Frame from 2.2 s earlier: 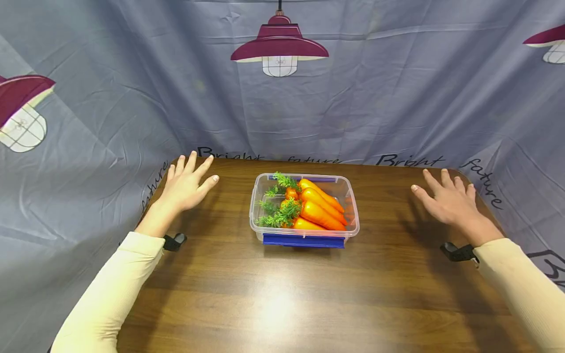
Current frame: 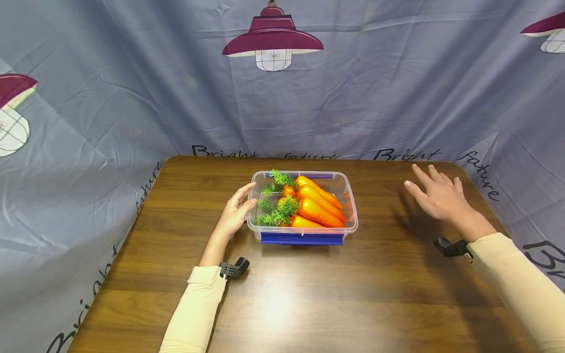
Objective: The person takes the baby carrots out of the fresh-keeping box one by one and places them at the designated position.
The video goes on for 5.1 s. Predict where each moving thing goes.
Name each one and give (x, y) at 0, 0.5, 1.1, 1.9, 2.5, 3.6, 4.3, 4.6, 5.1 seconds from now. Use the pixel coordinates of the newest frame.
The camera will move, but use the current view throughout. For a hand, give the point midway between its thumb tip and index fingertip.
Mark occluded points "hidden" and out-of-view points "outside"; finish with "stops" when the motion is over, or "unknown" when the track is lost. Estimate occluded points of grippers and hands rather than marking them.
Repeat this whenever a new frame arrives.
orange carrot with green top: (320, 201) (320, 201) (320, 201) (317, 200) (317, 201) (344, 175) (372, 187) (370, 200) (366, 209)
right hand: (416, 172) (386, 178) (341, 188) (318, 193) (319, 195) (349, 163) (378, 174) (376, 188) (372, 196)

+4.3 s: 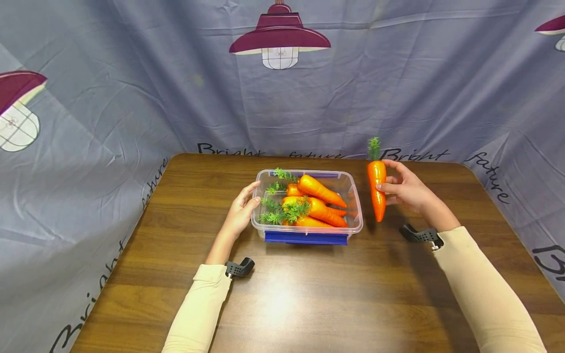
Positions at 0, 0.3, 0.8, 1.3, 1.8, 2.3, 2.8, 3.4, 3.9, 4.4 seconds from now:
orange carrot with green top: (378, 187) (376, 201) (372, 209) (355, 209) stops
right hand: (384, 174) (381, 189) (377, 197) (380, 197) (380, 195) (382, 189) (366, 169) (329, 173) (314, 183) (312, 184)

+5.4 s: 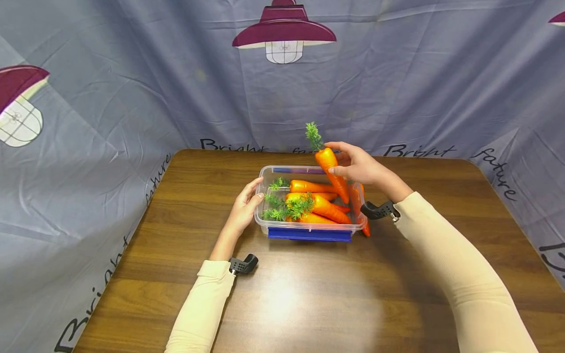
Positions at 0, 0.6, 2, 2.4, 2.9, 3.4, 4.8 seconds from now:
orange carrot with green top: (334, 172) (370, 168) (382, 204) (379, 205) stops
right hand: (332, 157) (376, 148) (388, 188) (387, 189) (385, 190) (382, 190) (392, 179)

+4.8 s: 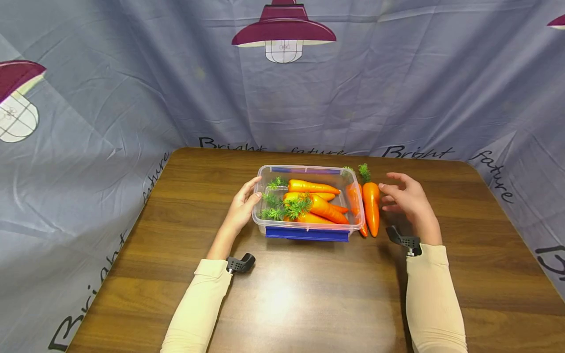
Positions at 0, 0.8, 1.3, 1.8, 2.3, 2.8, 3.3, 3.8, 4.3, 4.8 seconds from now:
orange carrot with green top: (326, 210) (326, 210) (326, 210) (325, 209) (325, 208) (333, 193) (383, 172) (395, 197) (396, 202) (392, 205)
right hand: (390, 180) (352, 180) (331, 197) (326, 205) (325, 204) (337, 182) (399, 158) (404, 181) (406, 186) (401, 189)

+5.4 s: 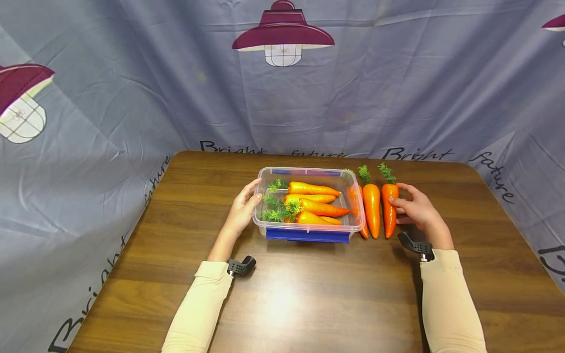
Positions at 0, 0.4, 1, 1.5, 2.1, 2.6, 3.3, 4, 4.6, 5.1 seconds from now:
orange carrot with green top: (322, 209) (322, 209) (322, 209) (322, 209) (322, 209) (318, 207) (318, 207) (318, 192) (361, 166) (389, 185)
right hand: (400, 192) (400, 193) (407, 182) (382, 173) (328, 185) (318, 201) (319, 207) (320, 188) (373, 155) (404, 170)

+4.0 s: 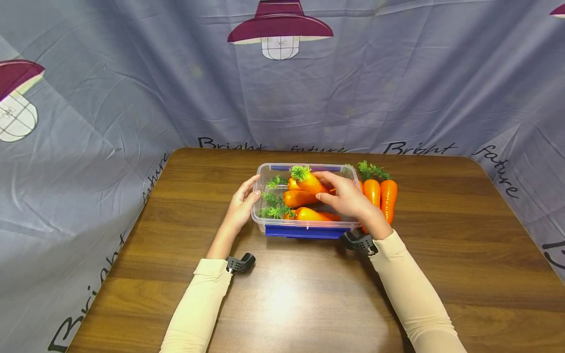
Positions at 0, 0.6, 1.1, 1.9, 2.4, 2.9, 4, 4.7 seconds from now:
orange carrot with green top: (318, 188) (361, 161) (390, 181) (407, 205) stops
right hand: (319, 185) (374, 150) (406, 165) (417, 191) (422, 190) (424, 192) (397, 168) (320, 188)

